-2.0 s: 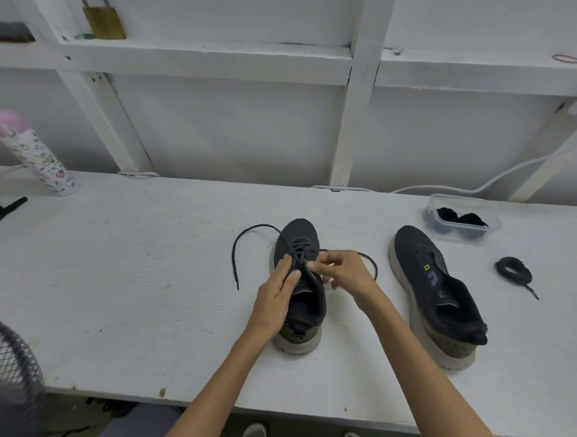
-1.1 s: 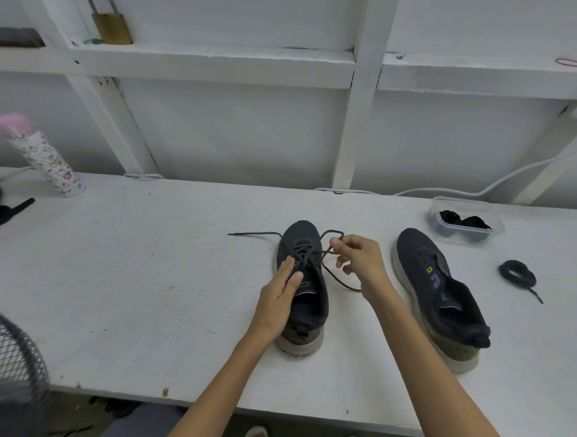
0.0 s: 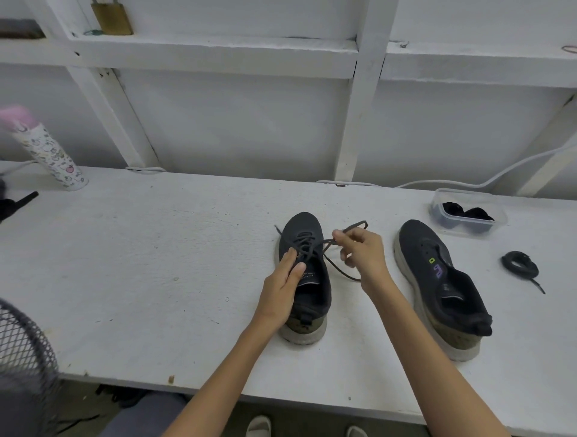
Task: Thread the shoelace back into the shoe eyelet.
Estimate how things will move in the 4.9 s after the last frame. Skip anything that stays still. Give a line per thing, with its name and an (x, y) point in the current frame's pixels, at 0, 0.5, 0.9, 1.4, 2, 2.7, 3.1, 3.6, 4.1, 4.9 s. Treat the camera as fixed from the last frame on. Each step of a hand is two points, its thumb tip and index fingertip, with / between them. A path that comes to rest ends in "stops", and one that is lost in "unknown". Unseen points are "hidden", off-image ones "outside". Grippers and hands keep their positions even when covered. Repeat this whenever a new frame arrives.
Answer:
black shoelace: (328, 243) (328, 244) (329, 245) (340, 248) (339, 247) (335, 247) (329, 244) (326, 242) (327, 247) (321, 244)
left hand: (302, 263)/(294, 247) (301, 263)/(294, 247) (301, 262)/(295, 246) (302, 262)/(295, 247) (295, 242)/(291, 246) (287, 237)/(284, 245) (279, 226)/(278, 237) (294, 239)/(287, 253) (297, 249)/(291, 260) (297, 251)/(290, 258)
right hand: (333, 231)/(336, 242) (330, 230)/(336, 242) (322, 241)/(326, 251) (358, 230)/(351, 247) (309, 254)/(317, 240) (308, 253)/(304, 249) (309, 254)/(315, 237) (309, 256)/(316, 238) (307, 256)/(315, 240) (305, 255)/(308, 240)

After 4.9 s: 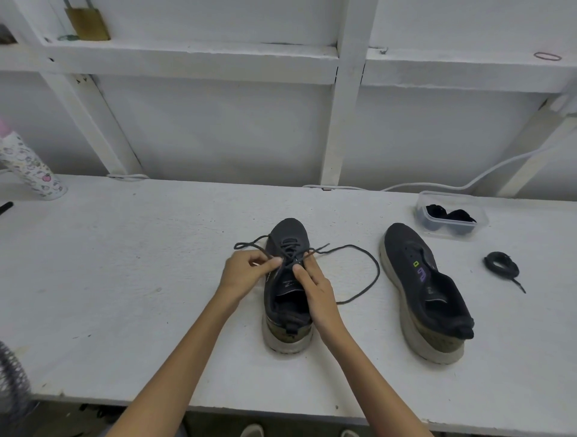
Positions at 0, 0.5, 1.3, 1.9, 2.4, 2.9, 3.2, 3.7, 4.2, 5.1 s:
black shoelace: (307, 250) (297, 250) (292, 245) (293, 245) (294, 245) (297, 245) (306, 245) (310, 243) (313, 242) (332, 245)
left hand: (282, 258)/(275, 266) (255, 234)/(255, 247) (289, 270)/(280, 253) (289, 270)/(281, 254) (289, 269)/(281, 254) (289, 270)/(281, 254) (289, 270)/(281, 254) (289, 270)/(280, 254) (288, 270)/(281, 254) (282, 259)/(285, 254)
right hand: (289, 263)/(294, 247) (292, 265)/(301, 250) (301, 243)/(304, 249) (306, 237)/(306, 243) (299, 246)/(305, 254) (300, 249)/(308, 258) (295, 252)/(303, 260) (312, 231)/(321, 247) (313, 226)/(322, 243) (317, 242)/(313, 263)

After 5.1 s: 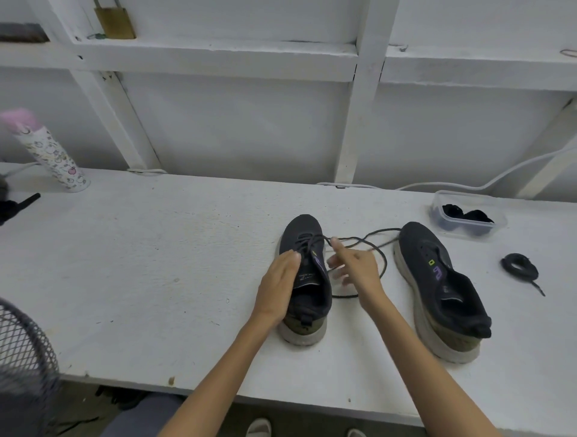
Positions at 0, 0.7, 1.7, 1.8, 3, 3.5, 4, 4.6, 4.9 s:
black shoelace: (347, 241) (349, 244) (347, 246) (346, 245) (328, 246) (321, 244) (317, 246) (311, 239) (309, 239)
left hand: (297, 253)/(300, 249) (294, 238)/(292, 242) (285, 224)/(281, 232) (298, 235)/(289, 246) (278, 221)/(276, 235) (286, 224)/(279, 240) (300, 244)/(289, 252) (303, 251)/(299, 245) (309, 261)/(293, 243)
right hand: (332, 238)/(327, 258) (305, 255)/(310, 244) (305, 260)/(306, 248) (304, 260)/(306, 247) (304, 263)/(306, 255) (304, 263)/(309, 246) (303, 263)/(310, 249) (316, 250)/(305, 250) (319, 244)/(318, 248)

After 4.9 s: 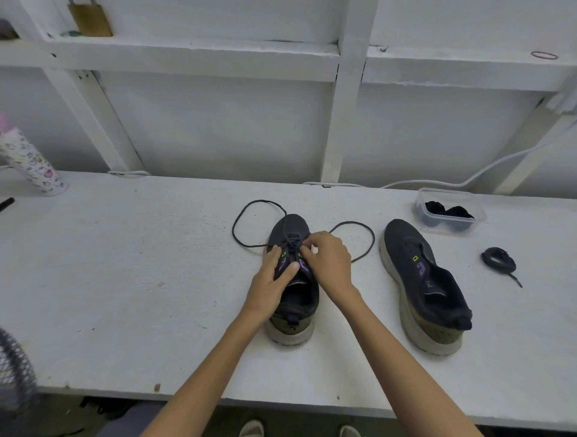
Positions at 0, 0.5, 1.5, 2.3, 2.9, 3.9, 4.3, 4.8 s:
black shoelace: (296, 239) (294, 237) (293, 238) (296, 237) (304, 236) (304, 236) (312, 234) (326, 226)
right hand: (305, 244)/(305, 247) (307, 239)/(306, 242) (302, 245)/(304, 246) (303, 227)/(309, 233) (319, 219)/(320, 223) (306, 230)/(314, 237) (310, 226)/(316, 235) (300, 243)/(310, 248)

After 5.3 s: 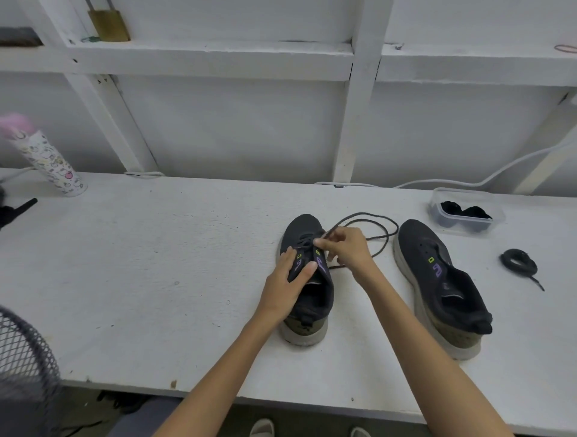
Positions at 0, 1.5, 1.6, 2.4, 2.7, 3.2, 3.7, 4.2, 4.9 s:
black shoelace: (351, 223) (348, 237) (348, 237) (340, 236) (336, 237) (330, 238) (320, 238) (319, 239) (315, 241)
left hand: (314, 261)/(297, 244) (298, 237)/(294, 243) (291, 224)/(289, 232) (289, 226)/(283, 236) (299, 239)/(289, 246) (287, 226)/(280, 236) (267, 204)/(262, 214) (281, 210)/(274, 232) (293, 235)/(288, 243)
right hand: (313, 240)/(323, 245) (306, 259)/(314, 237) (306, 259)/(311, 237) (305, 260)/(313, 238) (305, 259)/(312, 239) (306, 262)/(312, 237) (305, 260)/(317, 238) (304, 261)/(316, 239) (307, 263)/(307, 245)

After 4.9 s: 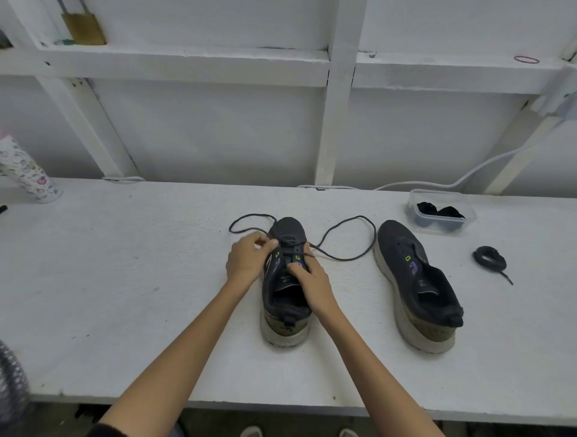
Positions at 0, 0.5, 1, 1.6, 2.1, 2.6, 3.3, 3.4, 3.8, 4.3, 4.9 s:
black shoelace: (297, 243) (291, 239) (292, 238) (292, 236) (293, 236) (295, 234) (304, 227) (307, 222) (313, 218) (322, 224) (338, 222)
left hand: (275, 238)/(270, 246) (286, 243)/(278, 247) (298, 254)/(280, 240) stops
right hand: (289, 264)/(288, 246) (305, 252)/(301, 241) (300, 239)/(297, 238) (298, 235)/(298, 235) (295, 236)/(300, 237) (294, 238)/(305, 239) (297, 240)/(304, 242) (305, 225)/(310, 230) (307, 225)/(312, 230) (323, 205)/(326, 218) (295, 237)/(302, 241)

